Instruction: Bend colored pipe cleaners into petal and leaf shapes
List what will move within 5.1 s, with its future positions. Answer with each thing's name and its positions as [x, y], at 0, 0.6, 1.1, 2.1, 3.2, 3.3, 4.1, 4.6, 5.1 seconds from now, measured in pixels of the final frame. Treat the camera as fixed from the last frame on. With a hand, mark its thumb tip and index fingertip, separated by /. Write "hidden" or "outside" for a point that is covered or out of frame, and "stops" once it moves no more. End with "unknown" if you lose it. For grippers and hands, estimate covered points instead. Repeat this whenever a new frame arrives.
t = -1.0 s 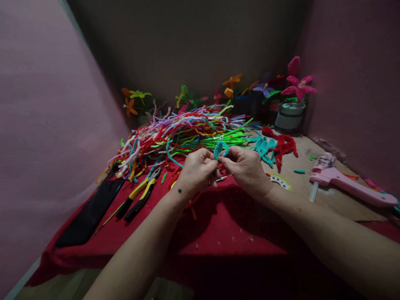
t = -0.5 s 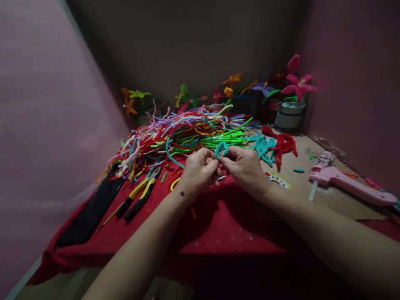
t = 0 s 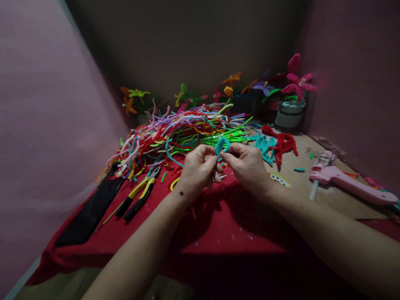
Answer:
teal pipe cleaner petal: [222, 147] [220, 146] [224, 148] [223, 157] stops
left hand: [222, 158]/[218, 154] [219, 156]/[217, 155] [223, 155]/[221, 155] [226, 163]/[222, 170] [225, 165]/[217, 172] [225, 165]/[218, 171] [224, 163]/[220, 171] stops
right hand: [223, 154]/[226, 163] [222, 151]/[228, 160] [222, 148]/[224, 153] [224, 145]/[227, 156] [226, 142]/[223, 145] [224, 146]/[221, 149] [225, 144]/[224, 147] [223, 146]/[229, 157] [224, 146]/[229, 156]

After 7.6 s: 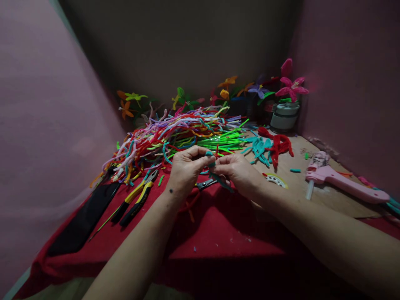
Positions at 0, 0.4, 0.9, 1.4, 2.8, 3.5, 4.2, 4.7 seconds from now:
teal pipe cleaner petal: [210, 160] [211, 163] [221, 151] [220, 152] [228, 143] [219, 155] [220, 155] [223, 150]
scissors with yellow and orange handles: [191, 193] [191, 193] [191, 193] [191, 193] [182, 185] [201, 186] [182, 190] [179, 193]
left hand: [216, 159]/[213, 158] [215, 156]/[211, 160] [218, 161]/[216, 166] [215, 158]/[214, 165] [184, 184]/[187, 178] [200, 182]/[204, 171] [181, 184]/[178, 185] [221, 167]/[222, 175]
right hand: [215, 172]/[219, 175] [213, 172]/[222, 176] [216, 156]/[227, 164] [217, 158]/[224, 165] [227, 149]/[231, 153] [219, 164]/[222, 164] [216, 162]/[219, 164] [218, 156]/[222, 162]

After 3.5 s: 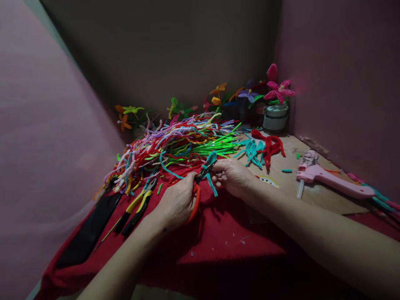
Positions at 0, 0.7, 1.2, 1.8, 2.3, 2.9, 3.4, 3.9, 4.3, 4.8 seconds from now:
teal pipe cleaner petal: [211, 162] [212, 162] [213, 158] [213, 162] [214, 167] [222, 152] [245, 147] hidden hidden hidden
scissors with yellow and orange handles: [195, 193] [178, 198] [176, 202] stops
long teal pipe cleaner: [162, 164] [162, 164] [162, 164] [162, 164] [162, 164] [162, 164] [162, 164] [162, 159] [161, 155] [167, 149]
left hand: [195, 189]/[199, 178] [178, 192]/[176, 192] [211, 174]/[214, 181] [213, 184]/[206, 193] [215, 174]/[213, 184] [223, 159]/[217, 166] [233, 144]/[231, 149] [191, 160]/[193, 156] [178, 173]/[180, 178] [160, 149]/[165, 149]
right hand: [211, 170]/[213, 171] [209, 168]/[212, 170] [209, 163]/[213, 168] [210, 168]/[213, 171] [209, 160]/[211, 167] [199, 196]/[195, 200] [186, 220]/[197, 213] [182, 235]/[193, 230] [182, 233]/[194, 231] [182, 225]/[192, 229]

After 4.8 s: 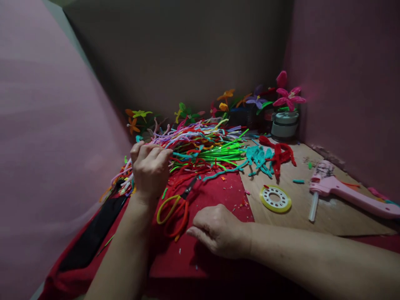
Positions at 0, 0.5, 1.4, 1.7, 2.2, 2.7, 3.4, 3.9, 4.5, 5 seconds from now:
long teal pipe cleaner: [175, 154] [206, 167] [205, 185] [212, 181] [210, 182] [205, 182] [217, 184] [220, 190] [205, 164] [236, 182]
left hand: [168, 154]/[172, 154] [202, 172]/[205, 172] [189, 200]/[190, 203] [195, 205]/[198, 206] [185, 208]/[191, 209] [170, 200]/[172, 202] [210, 205]/[211, 212] [191, 218]/[196, 226] [191, 203]/[194, 211] [227, 213]/[231, 224]
right hand: [187, 234]/[198, 239] [217, 160]/[211, 164] [224, 161]/[223, 157] [229, 156]/[226, 144] [226, 156]/[223, 142] [242, 144]/[241, 130] [233, 149]/[232, 150] [246, 136]/[248, 139] [246, 135]/[240, 139] [235, 149]/[237, 152]

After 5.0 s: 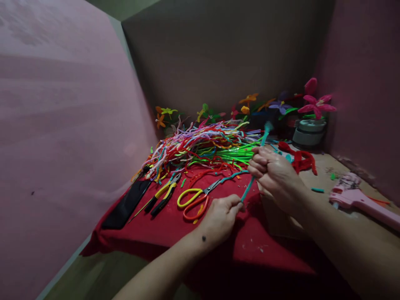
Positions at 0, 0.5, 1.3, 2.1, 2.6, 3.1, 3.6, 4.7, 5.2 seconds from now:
long teal pipe cleaner: [254, 177] [258, 187] [237, 155] [242, 155] [226, 160] [222, 162] [219, 166] [221, 166] [226, 169]
left hand: [241, 205]/[244, 215] [234, 234]/[237, 248] [230, 186]/[233, 193] [210, 184]/[210, 182] [211, 156]/[210, 159] [233, 160]/[231, 164] [231, 167]/[228, 169] [226, 162]/[223, 164] [230, 165]/[228, 169]
right hand: [254, 149]/[256, 151] [276, 142]/[283, 137] [235, 163]/[227, 162] [252, 147]/[252, 147] [250, 152]/[247, 152] [244, 155]/[239, 153] [237, 161]/[231, 162] [232, 168]/[227, 168] [241, 159]/[238, 159]

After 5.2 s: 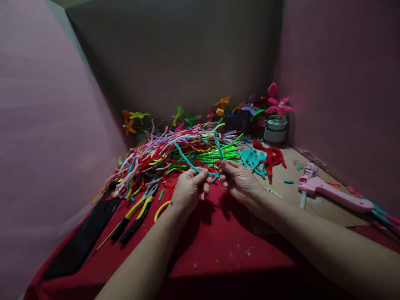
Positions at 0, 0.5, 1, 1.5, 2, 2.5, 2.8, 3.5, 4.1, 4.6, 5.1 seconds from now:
long teal pipe cleaner: [206, 174] [209, 172] [208, 171] [203, 170] [200, 167] [199, 169] [200, 171] [203, 171] [203, 172] [208, 169] [208, 169]
left hand: [210, 170]/[209, 174] [209, 169]/[207, 176] [213, 171]/[210, 168] [206, 168]/[206, 169] [209, 170]/[206, 177] [205, 167]/[201, 173] [200, 163]/[195, 167] [211, 174]/[209, 178] [212, 176]/[207, 182] [212, 174]/[208, 175] [210, 176]/[210, 176]
right hand: [220, 162]/[217, 162] [219, 166]/[220, 163] [214, 174]/[217, 177] [214, 177]/[210, 176] [210, 180]/[213, 181] [209, 184]/[209, 185] [207, 188]/[212, 192] [212, 180]/[210, 187] [210, 181]/[212, 190] [214, 179]/[213, 182] [215, 180]/[216, 184]

